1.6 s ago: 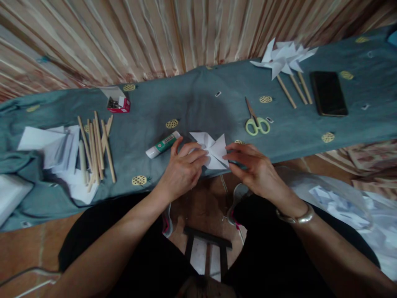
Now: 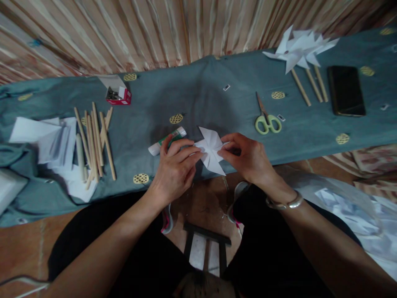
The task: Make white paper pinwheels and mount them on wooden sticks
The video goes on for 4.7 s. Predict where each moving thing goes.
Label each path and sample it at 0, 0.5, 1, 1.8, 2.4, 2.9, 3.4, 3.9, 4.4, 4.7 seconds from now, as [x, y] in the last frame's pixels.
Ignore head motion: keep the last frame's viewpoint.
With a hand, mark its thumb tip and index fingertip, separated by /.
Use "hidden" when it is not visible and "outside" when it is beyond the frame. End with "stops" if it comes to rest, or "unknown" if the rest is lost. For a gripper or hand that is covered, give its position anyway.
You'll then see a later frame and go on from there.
left hand: [193, 163]/[207, 156] [197, 164]/[215, 154] [203, 163]/[223, 145] [209, 160]/[221, 144] [207, 158]/[222, 136] [200, 163]/[214, 158] [200, 165]/[213, 162] [200, 167]/[211, 163] [197, 166]/[214, 158] [196, 165]/[213, 157]
right hand: [221, 151]/[220, 143] [221, 151]/[219, 140] [222, 151]/[218, 141] [231, 156]/[219, 151] [223, 163]/[213, 156] [228, 161]/[215, 153] [223, 161]/[211, 154] [224, 158]/[210, 148] [220, 160]/[208, 150] [214, 162]/[201, 151]

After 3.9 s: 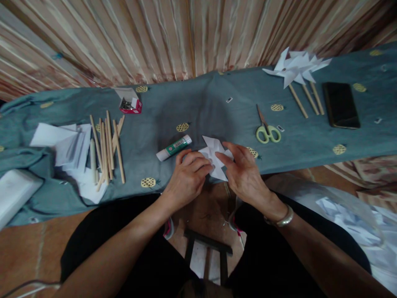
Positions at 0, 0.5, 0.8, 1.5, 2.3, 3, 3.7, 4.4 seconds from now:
white paper pinwheel: [215, 156] [214, 154] [214, 153] [214, 155] [215, 157] [212, 159] [211, 161] [201, 159]
left hand: [204, 172]/[216, 169] [202, 171]/[218, 164] [201, 171]/[217, 163] [201, 170]/[215, 163] [197, 169]/[213, 163] [202, 184]/[201, 172] [202, 164]/[209, 167] [205, 163]/[205, 160]
right hand: [227, 165]/[214, 155] [223, 167]/[212, 157] [218, 168]/[206, 157] [223, 167]/[211, 157] [235, 163]/[222, 146] [231, 161]/[225, 159] [231, 174]/[228, 174] [222, 177]/[215, 178]

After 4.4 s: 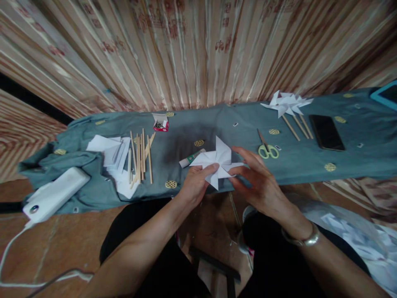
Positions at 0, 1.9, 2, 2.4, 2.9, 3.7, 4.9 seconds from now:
white paper pinwheel: [219, 162] [177, 126] stops
left hand: [223, 164]/[221, 164] [176, 126]/[177, 127] [177, 127]/[177, 128] [177, 128]/[178, 128] [179, 129]/[181, 131] stops

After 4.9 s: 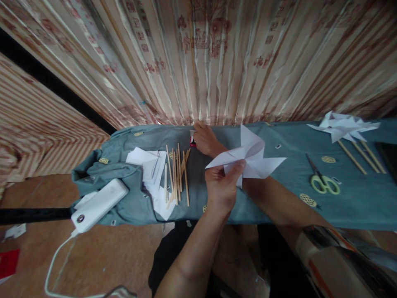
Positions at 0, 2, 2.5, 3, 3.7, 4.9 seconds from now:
white paper pinwheel: [246, 158] [260, 162] [231, 153] [232, 157] [274, 164] [291, 180]
left hand: [248, 159]/[245, 162] [264, 163]/[256, 162] [236, 155]/[231, 153] [235, 159]/[232, 157] [282, 168]/[269, 164] [297, 181]/[285, 181]

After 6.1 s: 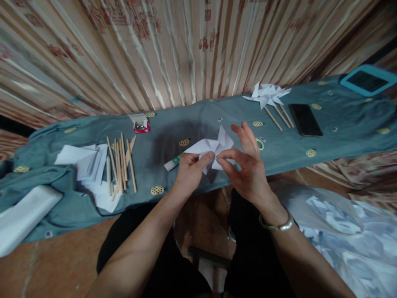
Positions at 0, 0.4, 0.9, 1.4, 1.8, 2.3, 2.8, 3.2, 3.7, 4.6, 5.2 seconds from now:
left hand: [216, 152]/[214, 165] [219, 157]/[219, 160] [216, 157]/[216, 164] [218, 158]/[216, 159] [219, 158]/[217, 157] [220, 158]/[217, 159] [218, 158]/[215, 163] [218, 158]/[215, 162] [219, 157]/[215, 164] [221, 158]/[217, 157] [221, 158]/[216, 155]
right hand: [219, 160]/[218, 162] [219, 160]/[219, 162] [219, 160]/[219, 162] [219, 160]/[219, 161] [218, 158]/[226, 144] [217, 159]/[226, 137] [219, 160]/[224, 140] [219, 160]/[223, 141] [218, 159]/[222, 144] [218, 160]/[221, 146] [218, 159]/[222, 148]

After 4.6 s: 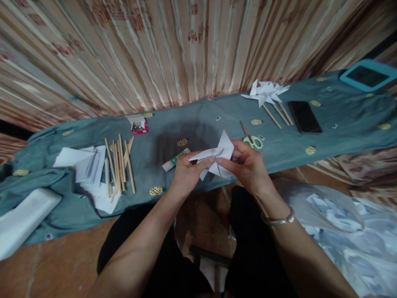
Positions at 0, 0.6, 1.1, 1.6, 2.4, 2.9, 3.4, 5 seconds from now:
white paper pinwheel: [215, 156] [214, 155] [214, 157] [214, 158] [212, 161] [210, 165] [203, 168] [204, 159]
metal thumbtack: hidden hidden [215, 157] [214, 159] [213, 162] [210, 166] [203, 168] hidden
left hand: [217, 158]/[214, 157] [217, 158]/[213, 155] [217, 158]/[213, 154] [218, 160]/[214, 156] [216, 162]/[214, 157] [214, 165]/[211, 160] [208, 169]/[204, 163] [125, 157]/[122, 151]
right hand: [215, 159]/[218, 146] [215, 159]/[219, 147] [217, 156]/[219, 149] [214, 159]/[218, 151] [213, 162]/[215, 155] [210, 166]/[212, 158] [202, 171]/[205, 159] [204, 165]/[209, 153]

